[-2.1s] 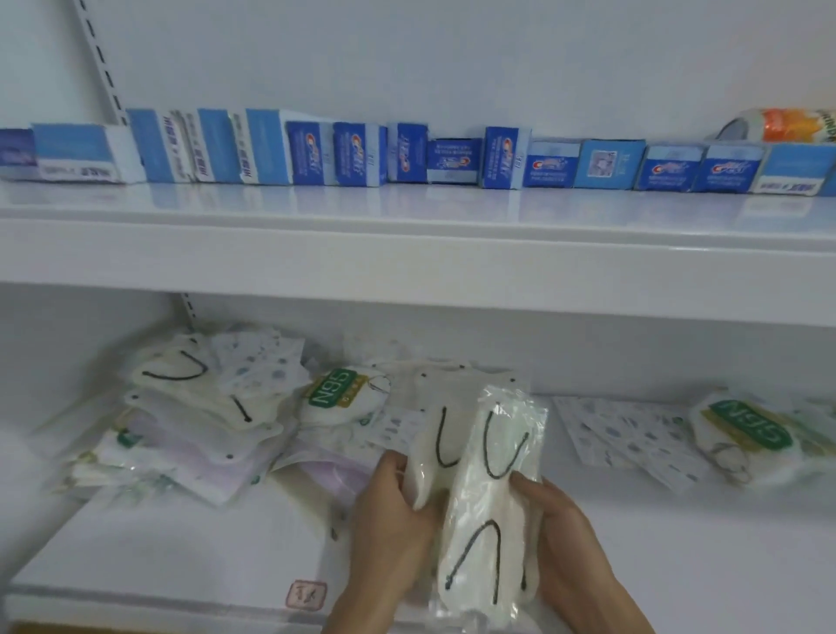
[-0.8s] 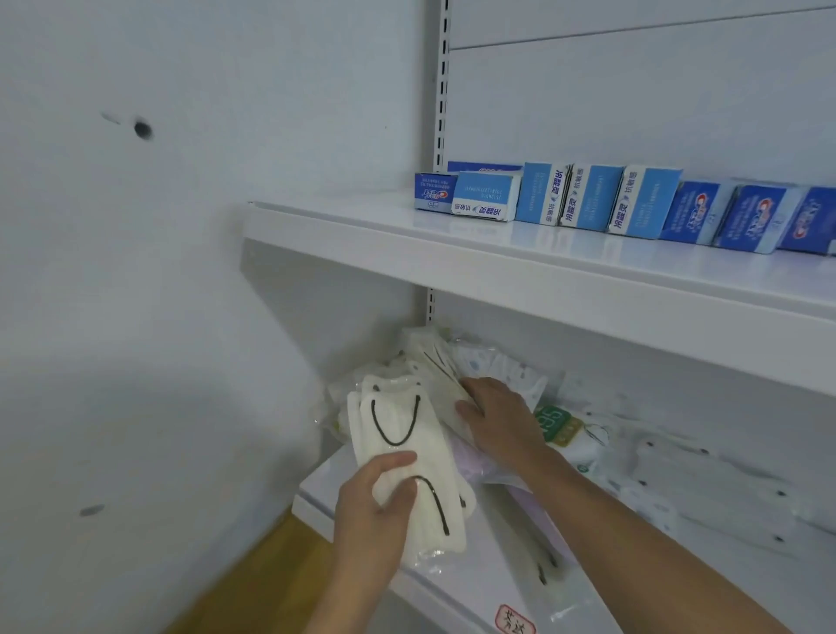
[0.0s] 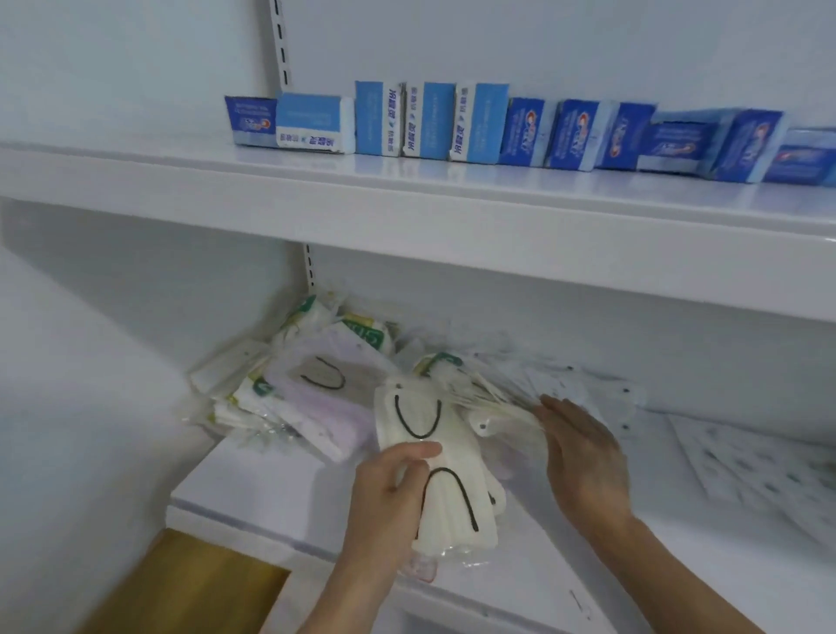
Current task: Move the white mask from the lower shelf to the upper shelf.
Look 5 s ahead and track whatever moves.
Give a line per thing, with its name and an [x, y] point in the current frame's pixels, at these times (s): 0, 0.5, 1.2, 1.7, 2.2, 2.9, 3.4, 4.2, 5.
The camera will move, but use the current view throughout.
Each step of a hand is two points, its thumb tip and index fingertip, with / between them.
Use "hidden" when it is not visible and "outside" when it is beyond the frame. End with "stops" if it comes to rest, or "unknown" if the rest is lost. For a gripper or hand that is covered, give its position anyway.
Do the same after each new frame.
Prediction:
large bunch of white masks with black loops: [438, 468] [521, 482] [509, 483] [551, 441] [583, 479] [595, 481] [604, 473] outside hidden
left hand: [417, 463]/[443, 452] [539, 494]/[558, 478] [540, 497]/[568, 485] [631, 468]/[633, 442] [658, 507]/[654, 481] [649, 515]/[667, 513] [623, 505]/[633, 493] outside unknown
right hand: [558, 434]/[541, 415] [634, 502]/[639, 468] [617, 448]/[608, 448] [718, 416]/[742, 446] [685, 482]/[687, 449] [724, 488]/[716, 469] [726, 490]/[757, 480] outside unknown

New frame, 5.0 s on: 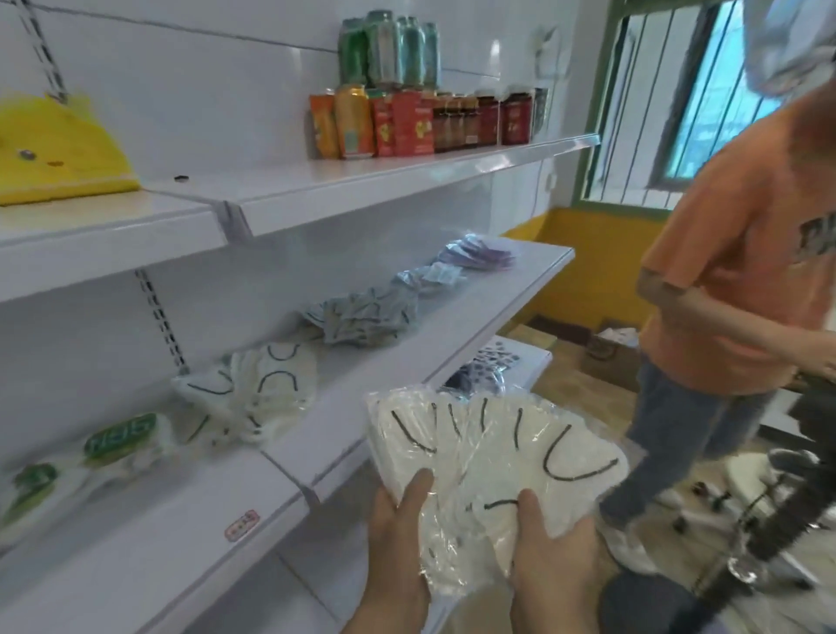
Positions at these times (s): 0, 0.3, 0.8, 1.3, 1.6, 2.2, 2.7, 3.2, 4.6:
large bunch of white masks with black loops: [486, 471] [496, 458] [286, 384] [264, 374] stops
left hand: [444, 476]/[422, 459] [469, 483]/[437, 447] [230, 394]/[227, 388] [199, 499]/[204, 482] outside outside outside outside unknown
right hand: [530, 489]/[557, 481] [525, 472]/[553, 455] [306, 373]/[317, 357] [304, 460]/[301, 426] [169, 541]/[152, 502] outside outside outside outside

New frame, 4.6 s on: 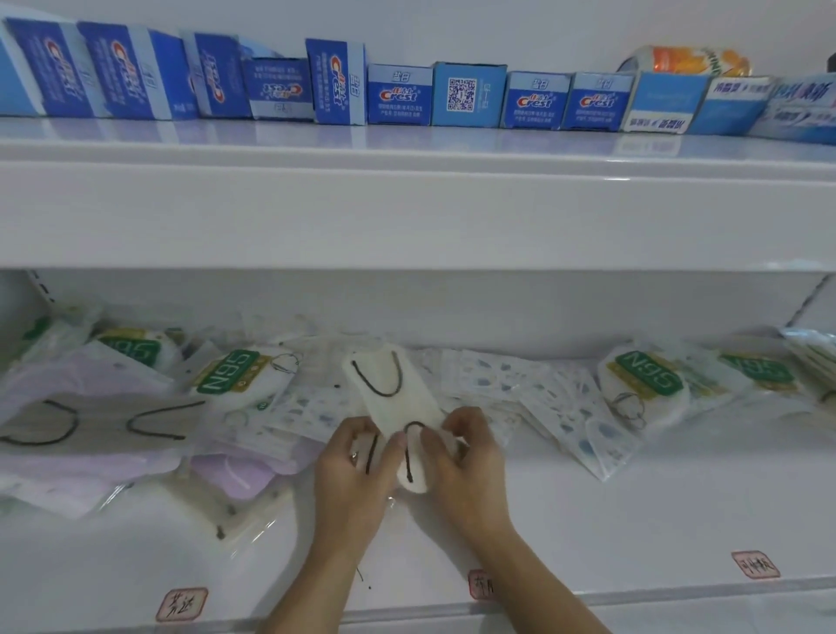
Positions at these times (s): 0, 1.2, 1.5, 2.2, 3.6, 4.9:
small bunch of white masks with black loops: [396, 412] [361, 413] [367, 407] outside [399, 401] outside
left hand: [396, 433]/[387, 434] [356, 451]/[370, 427] [390, 437]/[387, 419] [14, 622]/outside [380, 423]/[361, 393] [820, 394]/[780, 366]
right hand: [433, 432]/[445, 434] [469, 420]/[469, 427] [452, 403]/[450, 418] [117, 600]/[108, 567] [436, 368]/[440, 354] outside

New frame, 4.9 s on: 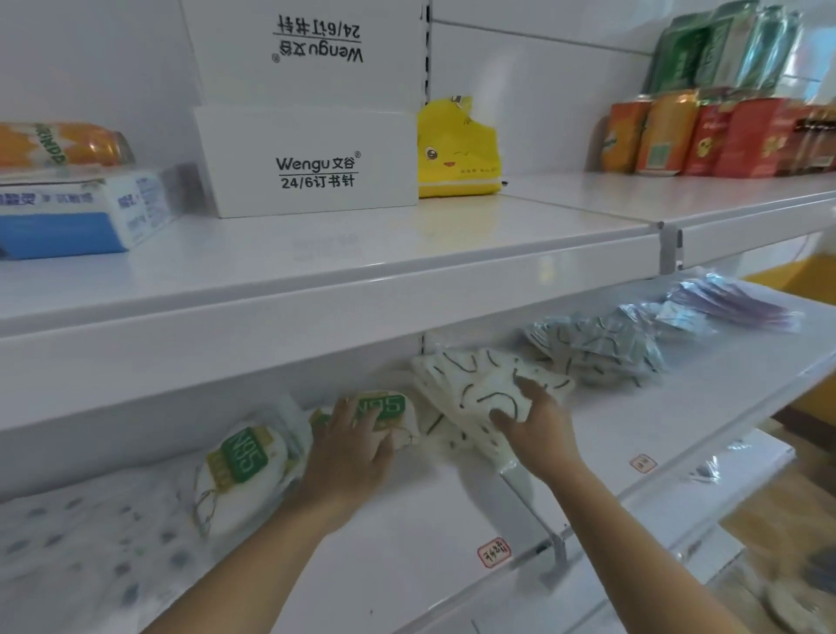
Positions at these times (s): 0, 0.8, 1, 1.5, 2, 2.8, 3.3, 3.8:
small bunch of white masks with black loops: [490, 392] hidden hidden hidden hidden [358, 423] stops
N95 mask pack with green label: outside outside outside outside outside [32, 497] [168, 478] [168, 478]
bunch of blue-patterned white masks: [85, 549] [85, 549] [85, 549] [85, 549] [85, 549] [85, 549] [85, 549] [42, 539]
left hand: [388, 433]/[376, 407] outside outside outside outside outside outside outside
right hand: [492, 413]/[516, 381] outside outside outside outside [58, 502]/[46, 475] [53, 606]/[80, 565] [160, 526]/[147, 504]

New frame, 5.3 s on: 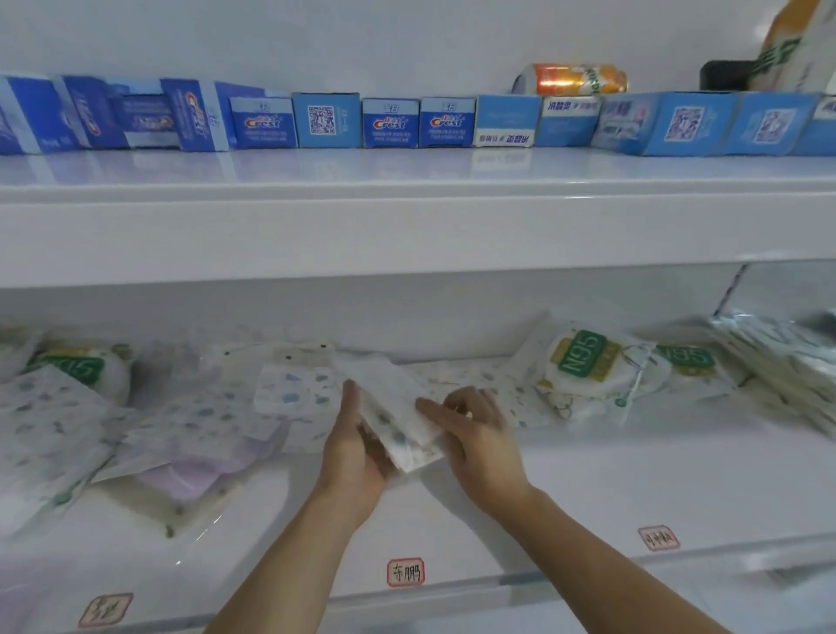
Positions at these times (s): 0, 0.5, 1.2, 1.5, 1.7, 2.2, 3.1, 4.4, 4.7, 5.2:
bunch of blue-patterned white masks: [392, 412] [372, 405] [357, 411] [345, 407] [333, 420] [293, 445] [72, 546] [289, 464] [322, 483] [515, 472]
left hand: [362, 387]/[391, 396] [381, 414]/[384, 404] [375, 403]/[377, 400] [357, 408]/[371, 405] [358, 430]/[350, 407] [287, 442]/[278, 422] [32, 545]/[34, 519] [292, 471]/[282, 448] [319, 491]/[306, 465] [520, 477]/[512, 447]
right hand: [448, 417]/[427, 400] [465, 428]/[460, 383] [459, 375]/[454, 383] [406, 437]/[387, 415] [415, 404]/[403, 383] [386, 429]/[378, 409] [196, 443]/[211, 409] [384, 472]/[377, 435] [458, 469]/[431, 456] [561, 465]/[548, 466]

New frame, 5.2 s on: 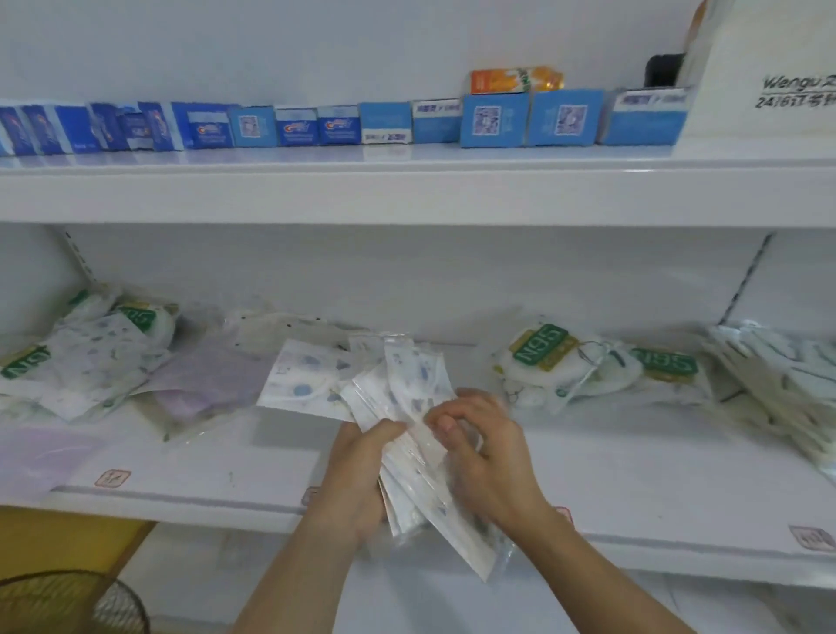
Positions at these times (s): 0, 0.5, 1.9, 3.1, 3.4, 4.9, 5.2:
bunch of blue-patterned white masks: [405, 425] [701, 433] outside outside outside hidden hidden
left hand: [406, 429]/[411, 405] [672, 447]/[701, 438] outside outside outside [321, 457]/[307, 429] [252, 420]/[250, 396]
right hand: [442, 423]/[428, 421] [756, 443]/[798, 440] outside outside outside [443, 430]/[423, 404] [367, 398]/[359, 372]

